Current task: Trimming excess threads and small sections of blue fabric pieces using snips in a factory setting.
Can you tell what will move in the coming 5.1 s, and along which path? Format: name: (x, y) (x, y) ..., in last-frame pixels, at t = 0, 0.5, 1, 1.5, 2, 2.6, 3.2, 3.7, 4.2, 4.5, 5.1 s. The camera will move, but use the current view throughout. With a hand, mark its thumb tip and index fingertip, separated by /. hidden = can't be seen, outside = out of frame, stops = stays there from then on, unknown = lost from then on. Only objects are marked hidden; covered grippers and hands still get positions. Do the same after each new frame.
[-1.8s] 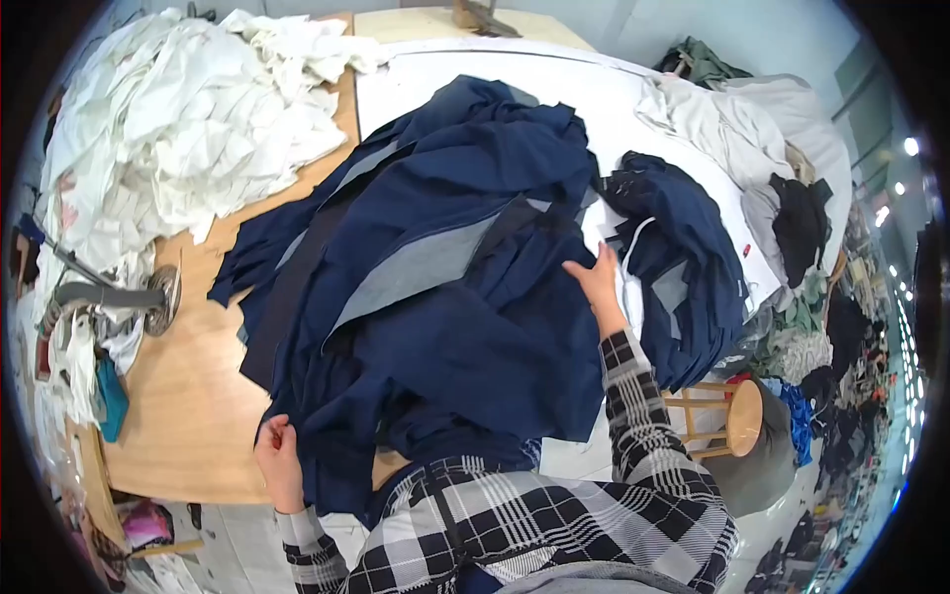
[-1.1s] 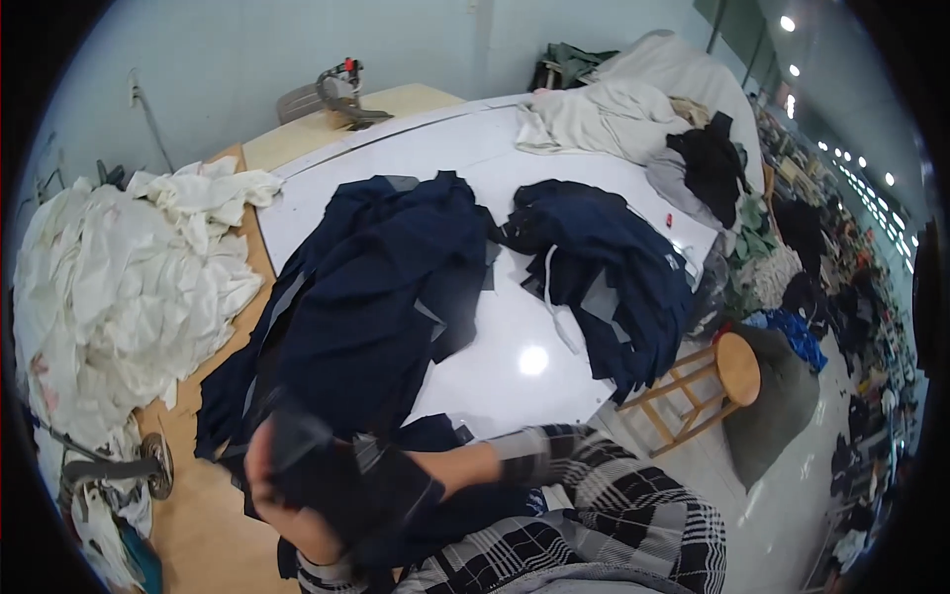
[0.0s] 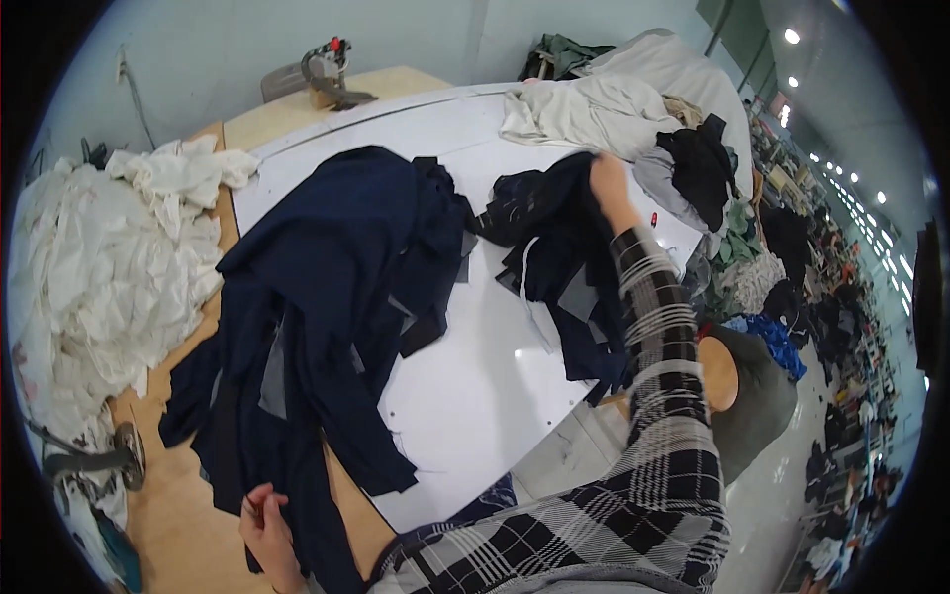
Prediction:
navy blue fabric piece: (572, 215) (333, 530) (303, 355) (311, 350) (294, 372) (288, 393) (289, 398) (285, 403) stops
red-handled thread snips: (252, 512) (325, 520) (283, 492) hidden hidden (328, 509) (320, 521) (323, 519) (326, 518) (324, 515) (314, 510)
left hand: (272, 498)/(266, 484) (385, 517)/(313, 448) (296, 476)/(286, 458) (360, 461)/(330, 444) (329, 487)/(319, 477) (353, 510)/(347, 483) (340, 517)/(339, 504) (380, 506)/(356, 485) (350, 512)/(346, 499) (345, 518)/(349, 505) (335, 500)/(342, 502)
right hand: (595, 156)/(595, 157) (170, 556)/(123, 372) (234, 101)/(249, 89) (450, 376)/(453, 347) (411, 457)/(414, 450) (392, 455)/(392, 454) (403, 450)/(399, 445) (381, 486)/(378, 487) (376, 492)/(369, 472) (372, 492)/(362, 474) (366, 498)/(353, 485)

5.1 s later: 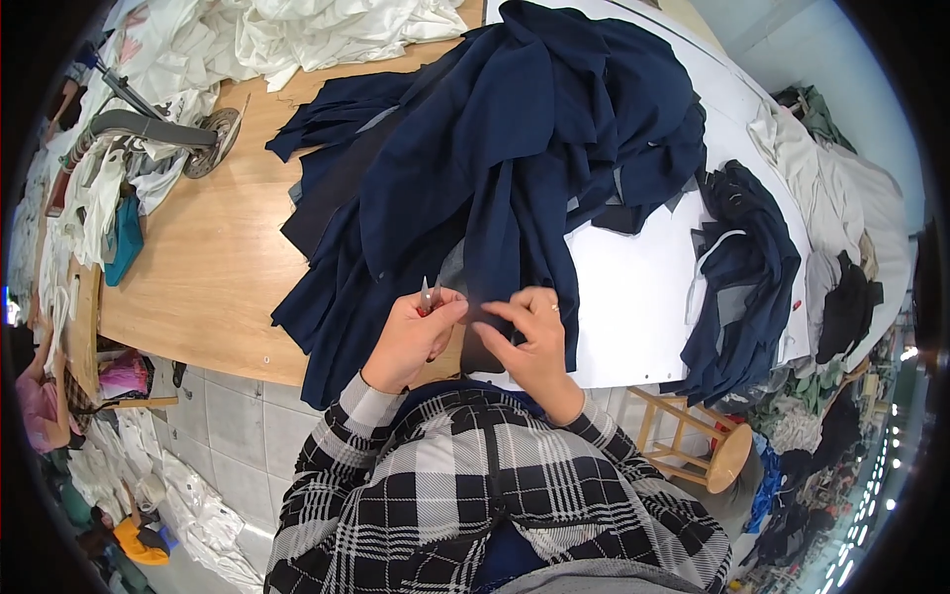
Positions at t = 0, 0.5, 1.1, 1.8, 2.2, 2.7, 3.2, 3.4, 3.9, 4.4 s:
navy blue fabric piece: (481, 175) (484, 169) (495, 178) (502, 180) (501, 183) (502, 182) (502, 182) (503, 182) (509, 179) (523, 169)
red-handled thread snips: (426, 298) (402, 285) (431, 287) (466, 328) (464, 328) (472, 328) (472, 327) (467, 326) (464, 310) hidden
left hand: (461, 304)/(464, 311) (435, 290)/(440, 293) (466, 295)/(469, 302) (471, 349)/(463, 318) (476, 343)/(455, 323) (477, 345)/(457, 325) (480, 342)/(459, 324) (471, 347)/(462, 320) (505, 337)/(508, 327) (505, 377)/(526, 349)
right hand: (494, 323)/(497, 301) (476, 298)/(480, 293) (510, 320)/(500, 302) (506, 335)/(487, 296) (504, 342)/(484, 303) (500, 346)/(478, 305) (502, 347)/(479, 306) (506, 342)/(485, 298) (573, 317)/(576, 283) (524, 318)/(518, 291)

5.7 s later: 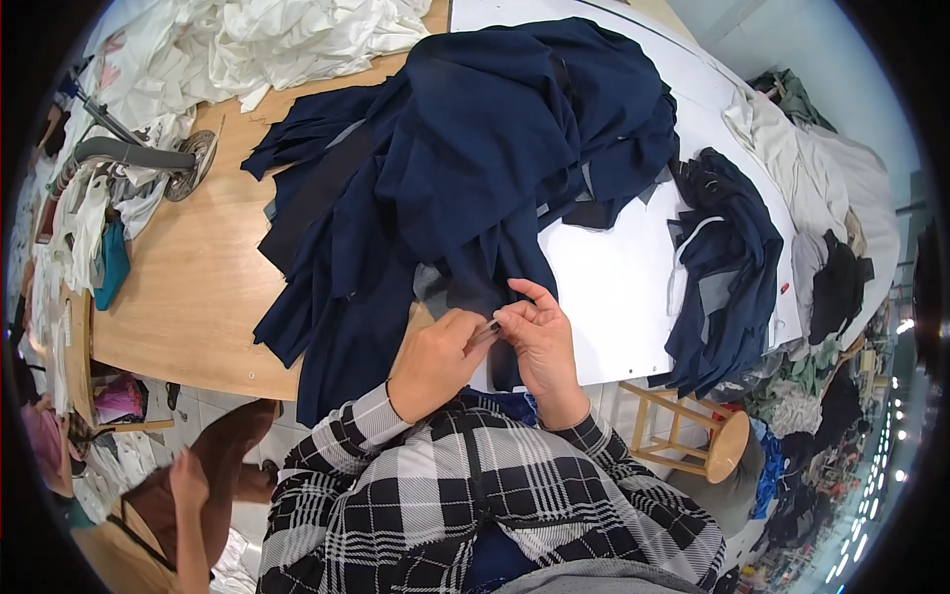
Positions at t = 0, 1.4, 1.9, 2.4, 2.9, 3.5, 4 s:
red-handled thread snips: (484, 331) (443, 308) (446, 317) (419, 295) (433, 300) (451, 285) (465, 275)
left hand: (499, 341)/(479, 331) (476, 329)/(474, 333) (482, 333)/(481, 334) (449, 304)/(448, 306) (466, 322)/(477, 284) (476, 306)/(487, 268) (496, 305)/(500, 281)
right hand: (502, 312)/(510, 281) (494, 328)/(498, 299) (493, 330)/(490, 320) (508, 319)/(502, 313) (486, 344)/(488, 327) (485, 339)/(479, 332) (491, 344)/(490, 335)

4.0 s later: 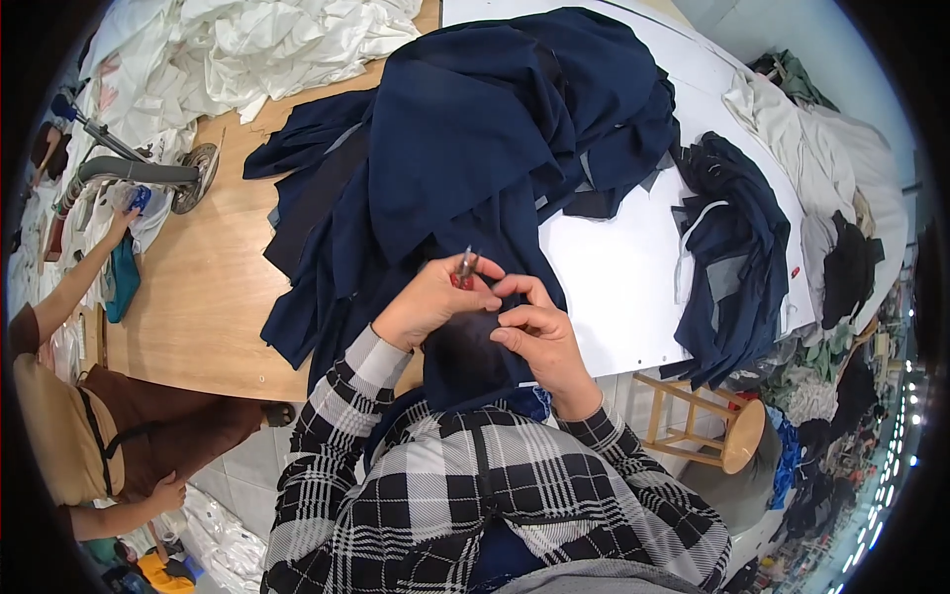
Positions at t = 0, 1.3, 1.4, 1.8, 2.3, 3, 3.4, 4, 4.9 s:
red-handled thread snips: (465, 270) (489, 318) (489, 319) (488, 319) (491, 321) stops
left hand: (497, 299)/(500, 275) (496, 341)/(488, 300) (496, 341)/(488, 300) (498, 341)/(491, 305) (496, 339)/(489, 310) stops
right hand: (492, 338)/(490, 329) (512, 313)/(514, 301) (513, 314)/(513, 301) (513, 316)/(509, 304) (514, 320)/(511, 308) stops

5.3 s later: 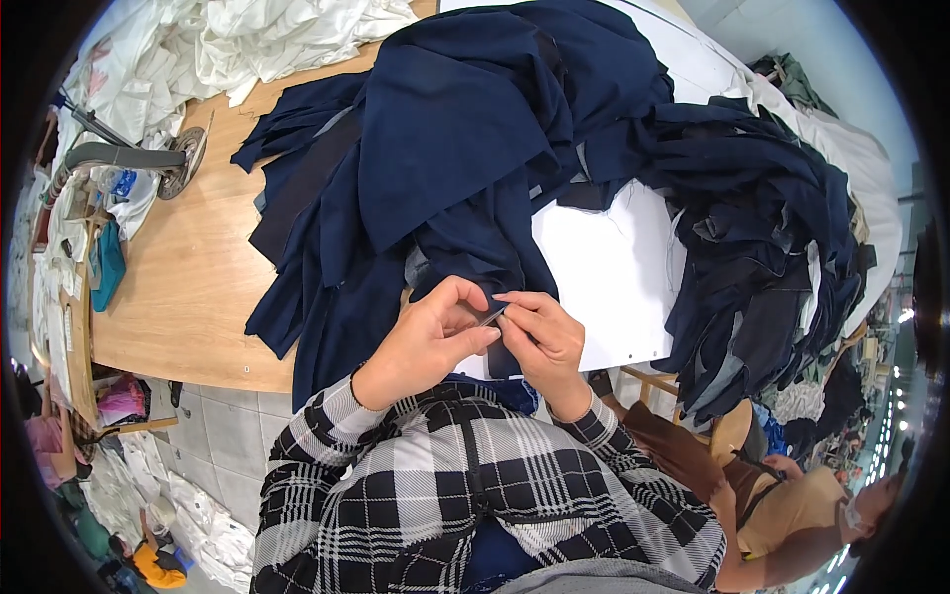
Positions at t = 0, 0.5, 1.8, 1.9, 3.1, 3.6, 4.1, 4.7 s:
red-handled thread snips: (488, 315) (457, 287) (477, 296) (475, 293) (495, 314) (495, 315) (497, 313) (498, 308)
left hand: (493, 334)/(482, 310) (488, 316)/(488, 308) (488, 314)/(483, 309) (487, 312)/(482, 311) (497, 337)/(487, 307) (499, 336)/(489, 307) (501, 335)/(490, 306) (494, 325)/(489, 304)

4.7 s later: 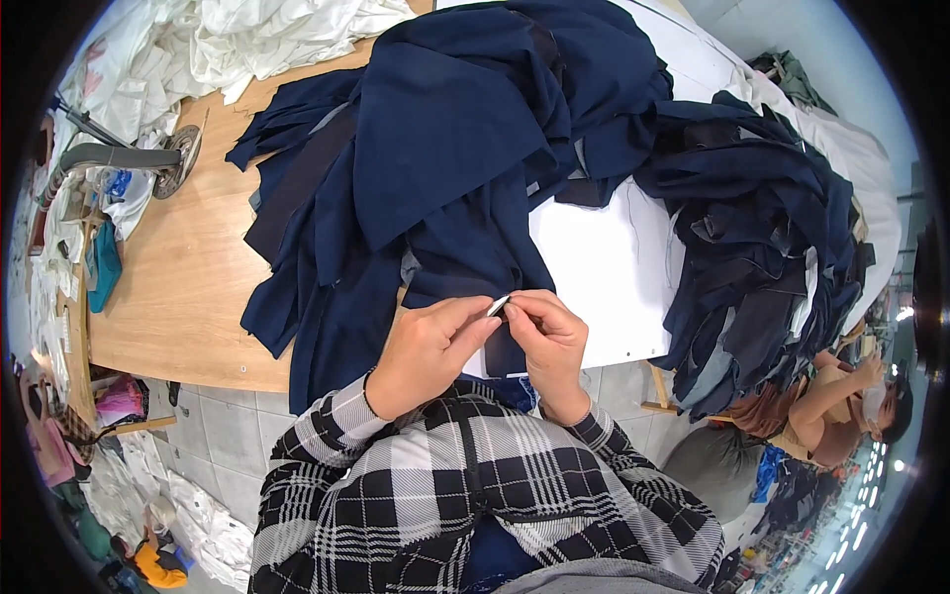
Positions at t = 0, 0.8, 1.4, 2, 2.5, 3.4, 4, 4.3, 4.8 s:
red-handled thread snips: (494, 307) (473, 299) (494, 317) stops

